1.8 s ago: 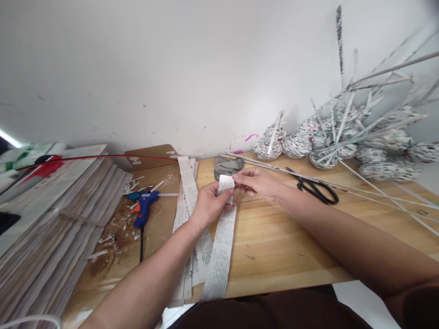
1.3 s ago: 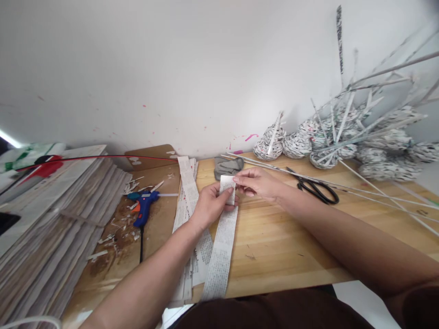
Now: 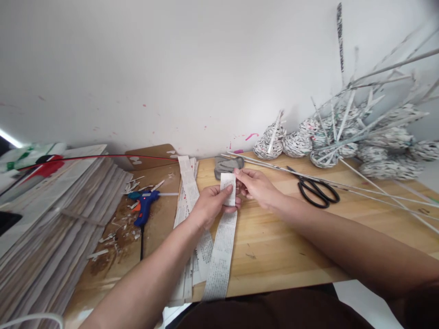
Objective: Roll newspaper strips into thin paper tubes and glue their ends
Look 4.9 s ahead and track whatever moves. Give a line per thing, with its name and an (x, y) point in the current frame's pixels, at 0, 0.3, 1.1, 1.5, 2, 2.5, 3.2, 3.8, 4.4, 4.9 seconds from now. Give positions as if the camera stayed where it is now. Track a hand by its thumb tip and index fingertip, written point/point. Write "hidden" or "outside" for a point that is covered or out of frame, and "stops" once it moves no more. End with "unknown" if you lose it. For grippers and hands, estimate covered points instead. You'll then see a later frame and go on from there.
newspaper strip: (224, 238) (224, 237) (226, 238) (227, 238) (227, 236) (222, 233) (222, 242) (214, 240) stops
left hand: (236, 186)/(240, 192) (235, 185)/(237, 192) (240, 191)/(239, 193) (239, 187)/(239, 192) (247, 198)/(244, 200) (238, 234)/(238, 231) (238, 191)/(238, 185) (231, 186)/(234, 190) (235, 190)/(234, 197) (232, 188)/(233, 193)
right hand: (233, 168)/(238, 182) (232, 179)/(230, 181) (230, 179)/(239, 182) (229, 180)/(234, 184) (234, 172)/(239, 177) (236, 171)/(238, 177) (229, 179)/(235, 184) (227, 185)/(231, 190) (227, 186)/(232, 188) (230, 175)/(230, 179)

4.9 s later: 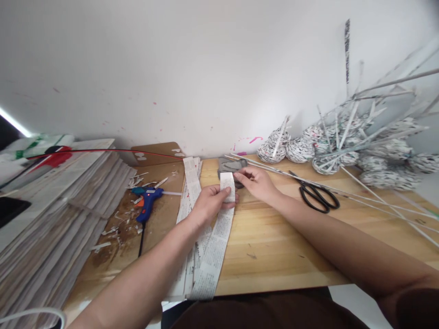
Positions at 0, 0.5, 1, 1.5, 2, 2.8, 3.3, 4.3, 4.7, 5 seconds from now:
left hand: (237, 188)/(238, 193) (234, 186)/(236, 190) (235, 185)/(237, 191) (241, 191)/(241, 198) (244, 194)/(244, 201) (242, 192)/(243, 198) (246, 197)/(245, 202) stops
right hand: (235, 176)/(235, 180) (227, 165)/(231, 171) (238, 183)/(231, 181) (236, 188)/(235, 194) (234, 189)/(238, 192) (238, 189)/(236, 192) (237, 187)/(239, 190) (235, 189)/(235, 191) (235, 187)/(237, 190) (232, 192)/(235, 192)

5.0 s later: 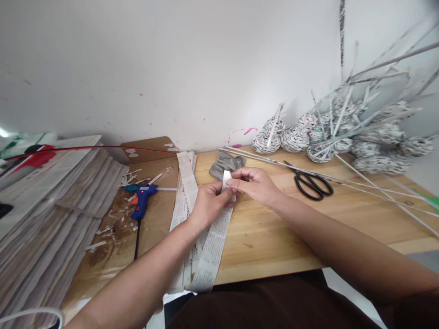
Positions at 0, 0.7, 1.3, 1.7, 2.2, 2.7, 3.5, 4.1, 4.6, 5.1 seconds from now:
newspaper strip: (217, 234) (217, 232) (226, 236) (226, 238) (222, 232) (219, 238) (220, 241) stops
grey cloth: (226, 164) (226, 164) (235, 166) (234, 170) (226, 178) stops
left hand: (238, 188)/(238, 195) (237, 185)/(239, 193) (236, 171)/(233, 171) (237, 169)/(234, 175) (222, 156)/(225, 149) (245, 186)/(243, 185) (244, 189)/(242, 193) (245, 190)/(246, 192) (246, 193)/(247, 194) (246, 194)/(248, 196)
right hand: (226, 183)/(229, 184) (235, 178)/(241, 183) (241, 183)/(248, 185) (239, 185)/(244, 187) (239, 176)/(243, 179) (234, 177)/(240, 180) (232, 181)/(233, 185) (233, 185)/(237, 188) stops

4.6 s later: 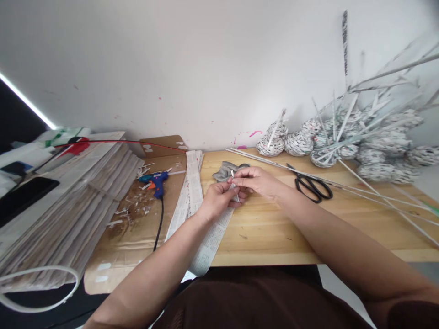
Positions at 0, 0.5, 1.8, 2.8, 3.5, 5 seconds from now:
left hand: (244, 188)/(245, 190) (244, 189)/(247, 192) (244, 187)/(247, 192) (246, 189)/(249, 195) (247, 190)/(248, 197) (249, 193)/(248, 201)
right hand: (232, 181)/(233, 184) (231, 181)/(234, 185) (238, 167)/(233, 162) (233, 175)/(230, 180) (235, 171)/(236, 177) (234, 175)/(239, 180)

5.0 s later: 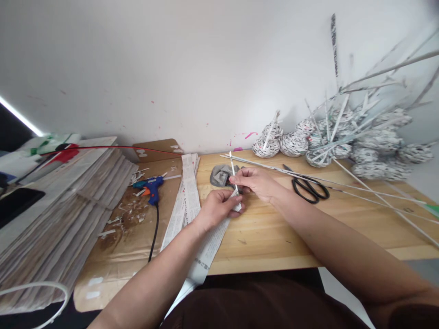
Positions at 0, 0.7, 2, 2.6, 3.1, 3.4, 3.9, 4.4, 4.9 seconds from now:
newspaper strip: (222, 228) (223, 227) (236, 205) (237, 205) (237, 203) (238, 200) (238, 198) (238, 197) (236, 195)

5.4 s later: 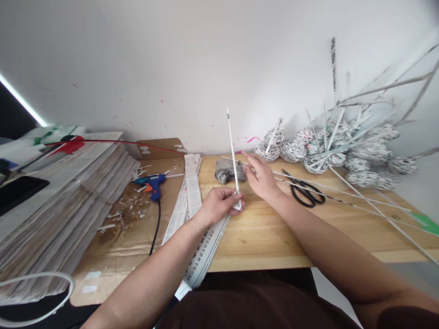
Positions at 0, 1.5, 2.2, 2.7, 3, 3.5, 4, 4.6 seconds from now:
left hand: (246, 195)/(247, 200) (247, 200)/(247, 206) (249, 202)/(248, 207) stops
right hand: (245, 165)/(240, 154) (234, 181)/(235, 185) (236, 178)/(238, 182) (236, 176)/(231, 179) (234, 182)/(237, 186) (234, 180)/(231, 180) (235, 183)/(230, 185) (237, 178)/(237, 181)

